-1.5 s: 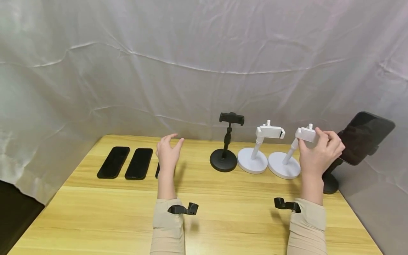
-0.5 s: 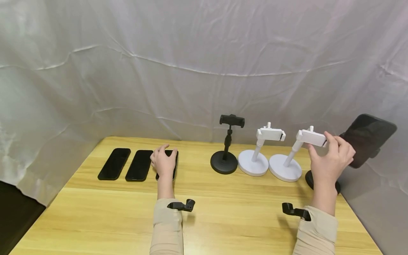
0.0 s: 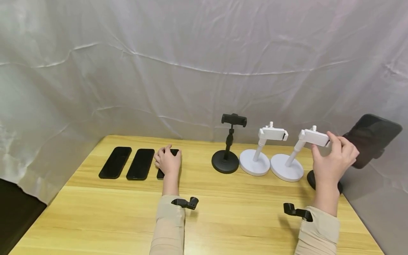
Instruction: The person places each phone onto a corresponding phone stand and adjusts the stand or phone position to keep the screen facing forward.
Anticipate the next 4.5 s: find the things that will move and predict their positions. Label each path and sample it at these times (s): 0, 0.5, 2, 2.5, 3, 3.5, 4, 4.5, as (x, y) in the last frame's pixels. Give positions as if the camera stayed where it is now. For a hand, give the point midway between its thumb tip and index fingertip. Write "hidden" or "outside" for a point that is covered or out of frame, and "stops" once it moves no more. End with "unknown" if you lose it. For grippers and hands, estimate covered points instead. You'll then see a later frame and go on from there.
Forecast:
black smartphone with light blue edge: (168, 163) (169, 163) (170, 163) (168, 160) (167, 158) (164, 154) (163, 151) (163, 147)
left hand: (177, 147) (177, 150) (179, 149) (177, 145) (174, 141) (169, 138) (168, 134) (169, 130)

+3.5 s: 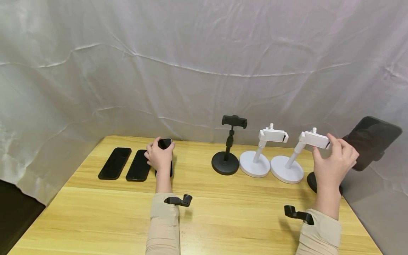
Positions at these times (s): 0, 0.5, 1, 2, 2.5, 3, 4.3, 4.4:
black smartphone with light blue edge: (164, 156) (164, 153) (164, 149) (172, 143) (178, 141) (184, 140) (198, 138) (199, 138)
left hand: (169, 138) (168, 135) (169, 131) (179, 124) (187, 123) (193, 123) (209, 125) (211, 125)

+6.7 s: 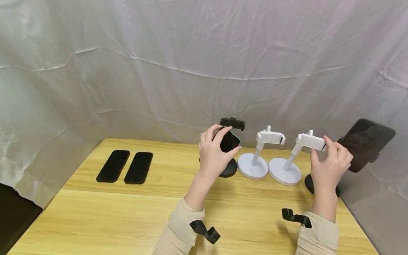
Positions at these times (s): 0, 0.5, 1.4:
black smartphone with light blue edge: (224, 147) (231, 150) (245, 156)
left hand: (237, 138) (245, 142) (258, 151)

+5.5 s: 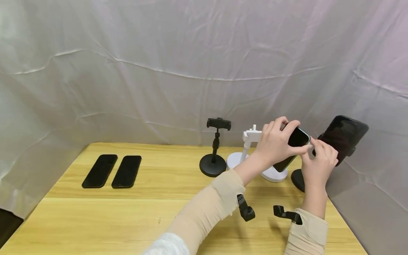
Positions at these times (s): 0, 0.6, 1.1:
black smartphone with light blue edge: (291, 147) (299, 141) (299, 141)
left hand: (304, 136) (311, 130) (312, 128)

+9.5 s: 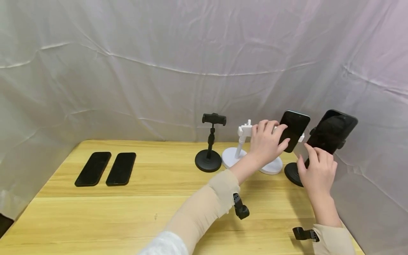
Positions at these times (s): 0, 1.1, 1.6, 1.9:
left hand: (288, 132) (265, 151) (250, 150) (237, 148)
right hand: (305, 150) (294, 147) (281, 142) (273, 139)

